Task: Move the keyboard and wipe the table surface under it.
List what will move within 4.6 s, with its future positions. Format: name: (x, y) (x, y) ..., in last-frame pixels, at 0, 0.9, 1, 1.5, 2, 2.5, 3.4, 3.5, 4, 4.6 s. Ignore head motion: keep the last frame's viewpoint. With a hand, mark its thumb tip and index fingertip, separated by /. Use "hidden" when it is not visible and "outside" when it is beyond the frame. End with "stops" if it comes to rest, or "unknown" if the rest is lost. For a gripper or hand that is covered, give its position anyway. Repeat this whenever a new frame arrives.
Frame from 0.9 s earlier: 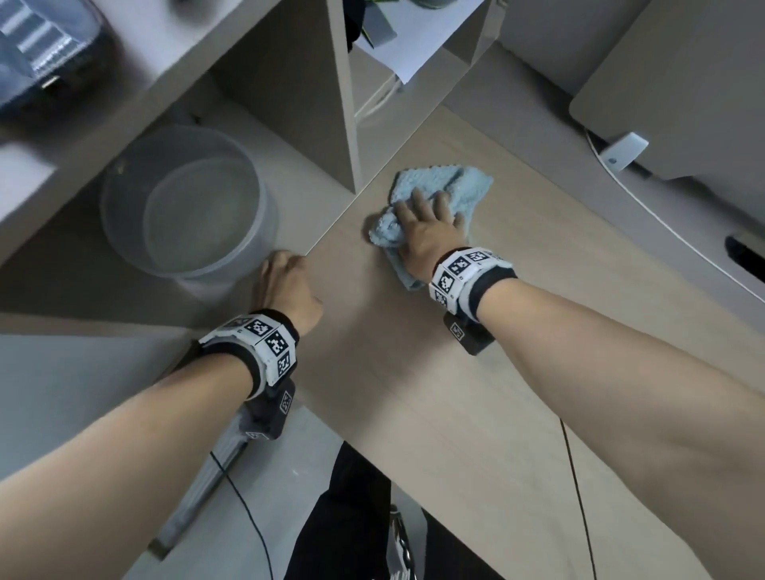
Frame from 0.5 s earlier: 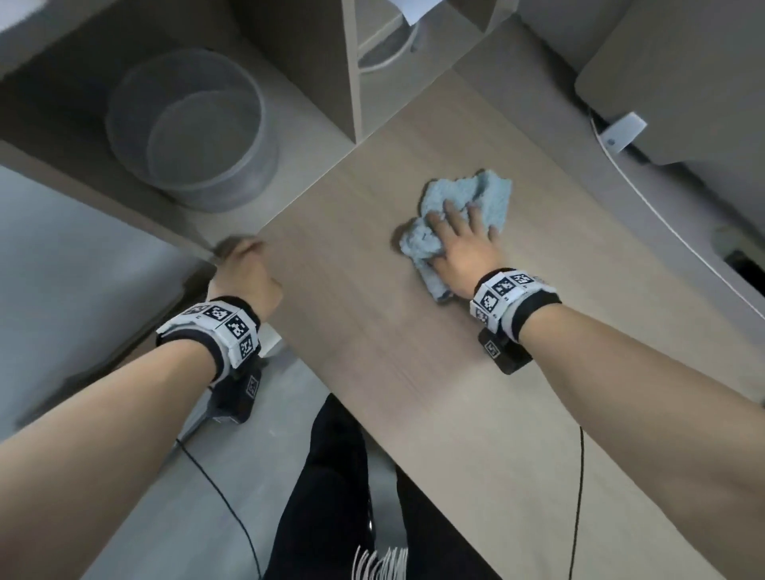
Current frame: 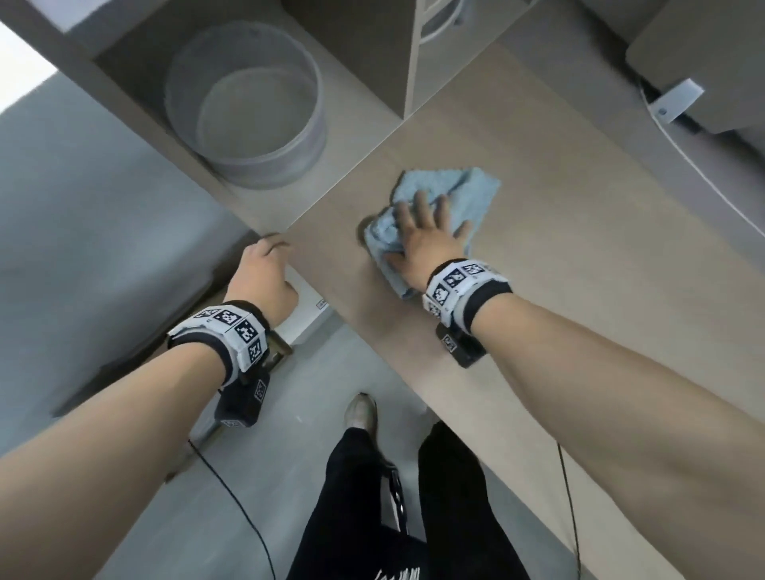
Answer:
light blue cloth: (432, 215) (399, 222) (394, 218) (537, 259) (671, 224) (699, 232) (582, 186) (522, 181) (440, 189) (548, 306)
left hand: (275, 286)/(290, 249) (270, 290)/(283, 256) (275, 292)/(284, 251) (372, 270)/(377, 223) (435, 241)/(444, 189) (479, 209)/(470, 187) (399, 227)/(402, 191) (359, 238)/(358, 202) (301, 265)/(304, 222) (345, 281)/(352, 243)
right hand: (393, 252)/(406, 203) (372, 263)/(368, 218) (366, 256)/(362, 207) (509, 288)/(516, 241) (625, 230)/(661, 202) (657, 243)/(688, 211) (535, 202)/(566, 168) (481, 204)/(505, 164) (397, 220)/(413, 174) (510, 325)/(529, 281)

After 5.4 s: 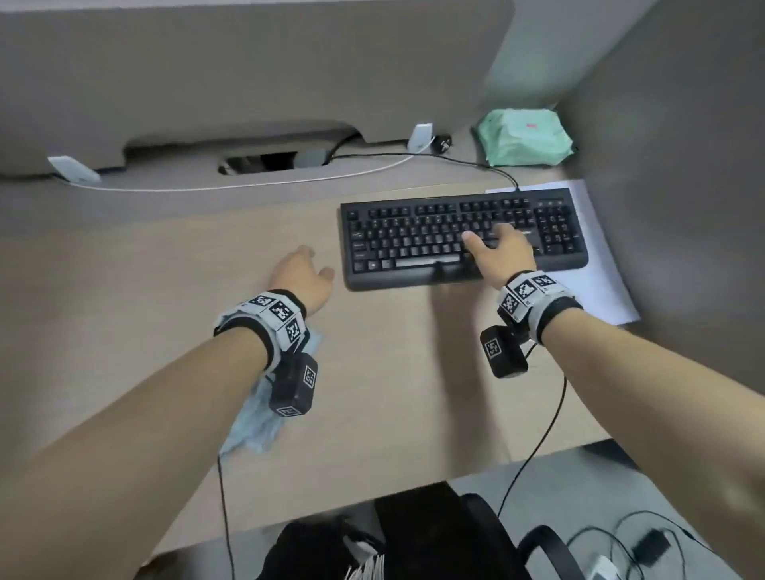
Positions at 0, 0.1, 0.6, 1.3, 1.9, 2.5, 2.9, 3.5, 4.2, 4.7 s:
light blue cloth: (261, 404) (261, 404) (261, 404) (261, 404) (261, 404) (261, 404) (261, 404) (253, 397) (150, 462) outside
black keyboard: (461, 238) (461, 238) (439, 248) (293, 250) (109, 248) (103, 249) (66, 244) (59, 248) stops
left hand: (325, 268)/(308, 252) (345, 251)/(321, 239) (362, 227)/(348, 244) (160, 234)/(151, 253) outside outside (41, 254)/(44, 256) (229, 395)/(212, 375) (35, 481)/(28, 488) outside
right hand: (461, 235)/(490, 234) (499, 219)/(528, 226) (540, 211)/(563, 226) (383, 198)/(427, 206) (168, 194)/(234, 200) (168, 206)/(223, 211) (196, 245)/(234, 254) (263, 370)/(283, 369) (120, 466)/(116, 416) outside

